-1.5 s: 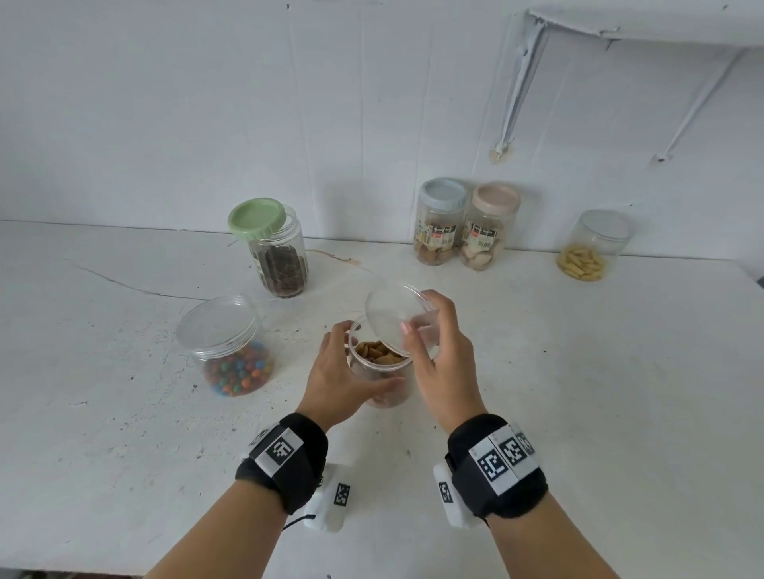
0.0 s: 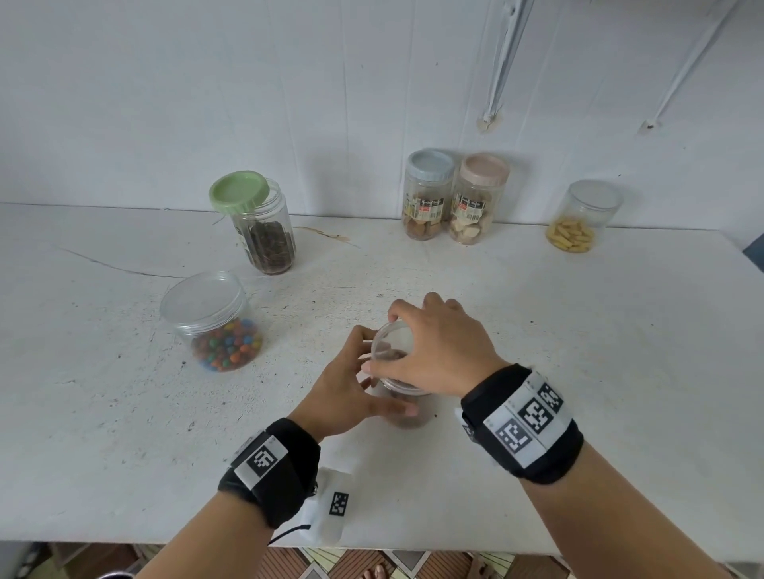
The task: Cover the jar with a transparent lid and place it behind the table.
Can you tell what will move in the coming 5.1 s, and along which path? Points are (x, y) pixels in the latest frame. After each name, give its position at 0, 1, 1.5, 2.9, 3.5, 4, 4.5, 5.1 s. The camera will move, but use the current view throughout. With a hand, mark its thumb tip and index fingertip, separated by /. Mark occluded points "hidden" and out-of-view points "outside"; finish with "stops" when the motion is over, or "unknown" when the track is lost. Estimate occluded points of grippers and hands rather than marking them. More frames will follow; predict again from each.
clear jar of brown snacks: (403, 394) (407, 378) (409, 375) (404, 369) (409, 364) (409, 364) (400, 359) (398, 358)
transparent round lid: (400, 356) (406, 341) (411, 342) (440, 339) (447, 340) (448, 343) (431, 326) (423, 324)
left hand: (411, 410)/(385, 352) (421, 397)/(392, 340) (421, 398)/(389, 331) (424, 393)/(413, 318) (435, 389)/(420, 318) (433, 393)/(423, 320) (429, 373)/(418, 307) (427, 374)/(408, 311)
right hand: (367, 367)/(391, 322) (404, 381)/(374, 329) (395, 379)/(395, 308) (429, 315)/(449, 321) (445, 320)/(445, 314) (449, 309)/(449, 314) (416, 327)/(417, 294) (404, 325)/(409, 290)

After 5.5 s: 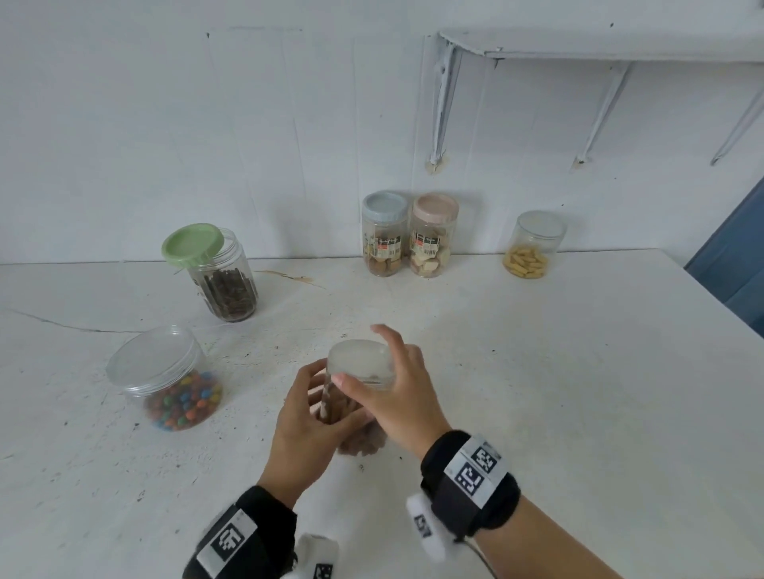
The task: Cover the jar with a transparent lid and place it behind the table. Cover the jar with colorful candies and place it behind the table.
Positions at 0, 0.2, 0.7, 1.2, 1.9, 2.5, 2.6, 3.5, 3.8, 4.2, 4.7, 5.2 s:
clear jar of brown snacks: (356, 412) (380, 400) hidden hidden hidden (482, 251) stops
transparent round lid: (361, 362) (392, 354) hidden hidden hidden (489, 226) stops
clear jar of colorful candies: (177, 390) (177, 390) (177, 390) (177, 390) (177, 390) (177, 390) (177, 390) (185, 393) (207, 411) (229, 422) (238, 416) (227, 414)
transparent round lid: (152, 359) (152, 359) (152, 359) (152, 359) (152, 359) (152, 359) (152, 359) (159, 358) (176, 378) (196, 389) (204, 383) (240, 372)
right hand: (339, 377)/(368, 327) (366, 376)/(395, 346) unknown

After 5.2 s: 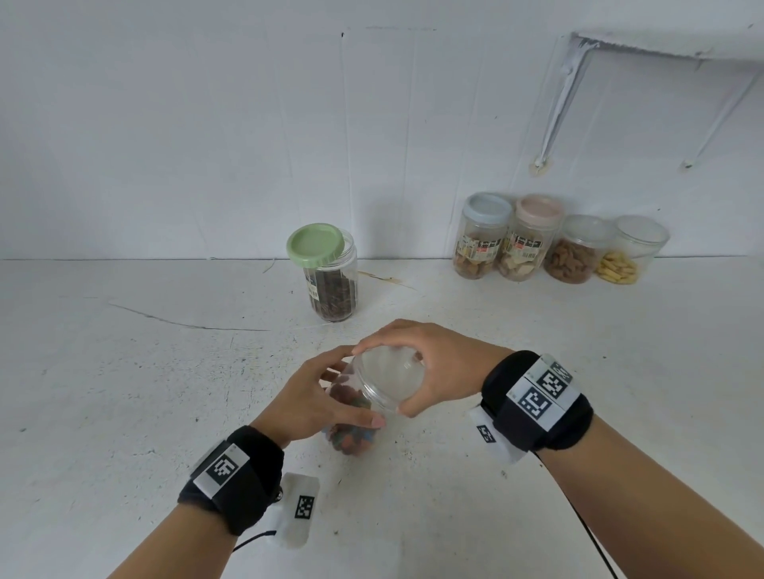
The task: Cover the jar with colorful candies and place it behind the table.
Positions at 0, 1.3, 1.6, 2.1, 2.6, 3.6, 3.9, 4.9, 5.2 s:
clear jar of colorful candies: (358, 415) (363, 413) (364, 411) (360, 408) (380, 405) (503, 394) hidden hidden hidden
transparent round lid: (390, 374) (398, 379) (400, 373) (381, 361) (403, 358) (531, 338) hidden hidden hidden
left hand: (382, 423)/(374, 357) (386, 427)/(365, 367) (388, 426)/(370, 365) (387, 415)/(360, 359) (417, 405)/(380, 361) (473, 451)/(461, 406) unknown
right hand: (397, 411)/(357, 351) (374, 354)/(403, 351) (387, 410)/(373, 339) (369, 378)/(357, 335) (394, 352)/(386, 333) (520, 352)/(541, 334) unknown

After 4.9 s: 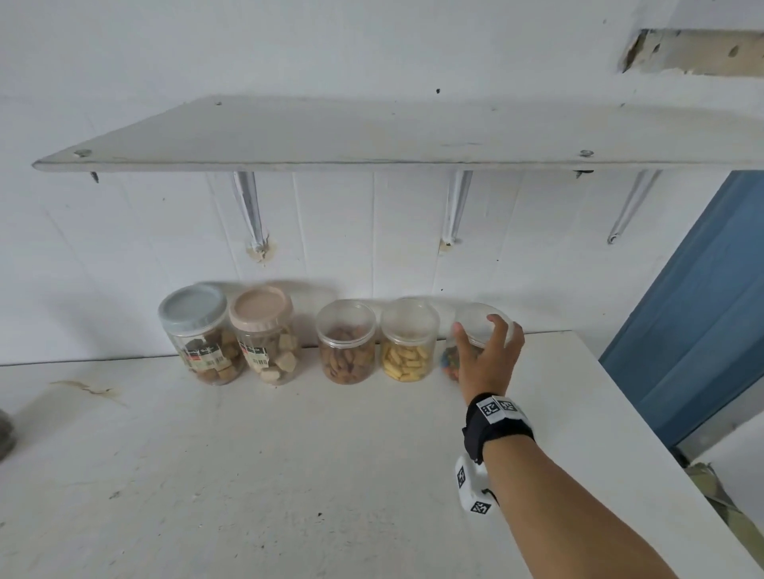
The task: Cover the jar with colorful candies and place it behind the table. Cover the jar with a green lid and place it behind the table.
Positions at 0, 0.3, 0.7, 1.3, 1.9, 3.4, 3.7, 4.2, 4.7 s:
tall clear jar of dark snacks: (5, 435) (5, 435) (5, 435) (5, 435) (5, 435) outside outside outside outside

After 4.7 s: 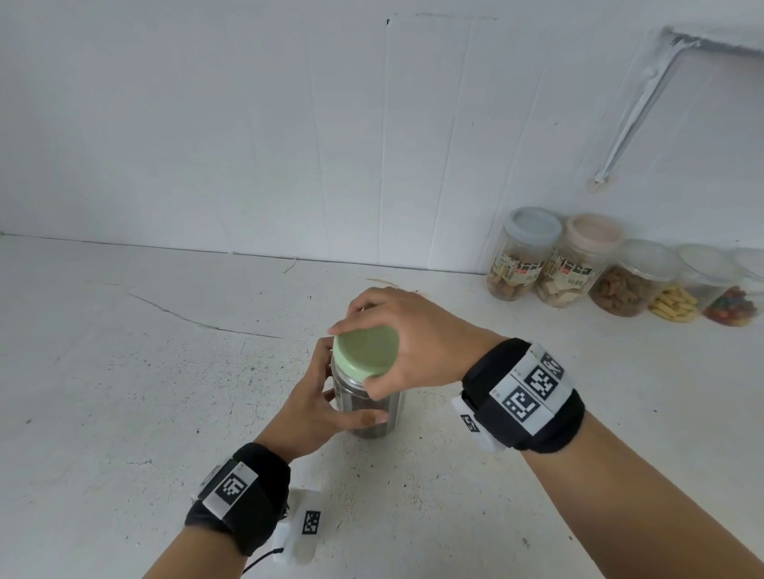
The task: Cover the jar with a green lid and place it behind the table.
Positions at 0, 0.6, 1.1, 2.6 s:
tall clear jar of dark snacks: (368, 398) (371, 399) (370, 400) (379, 408)
green round lid: (365, 350) (371, 353) (373, 353) (372, 363)
left hand: (381, 416)/(355, 340) (387, 416)/(359, 343) (385, 415)/(358, 347) (405, 422)/(378, 347)
right hand: (364, 386)/(330, 334) (334, 351)/(378, 326) (347, 344)/(382, 321) (341, 388)/(340, 350)

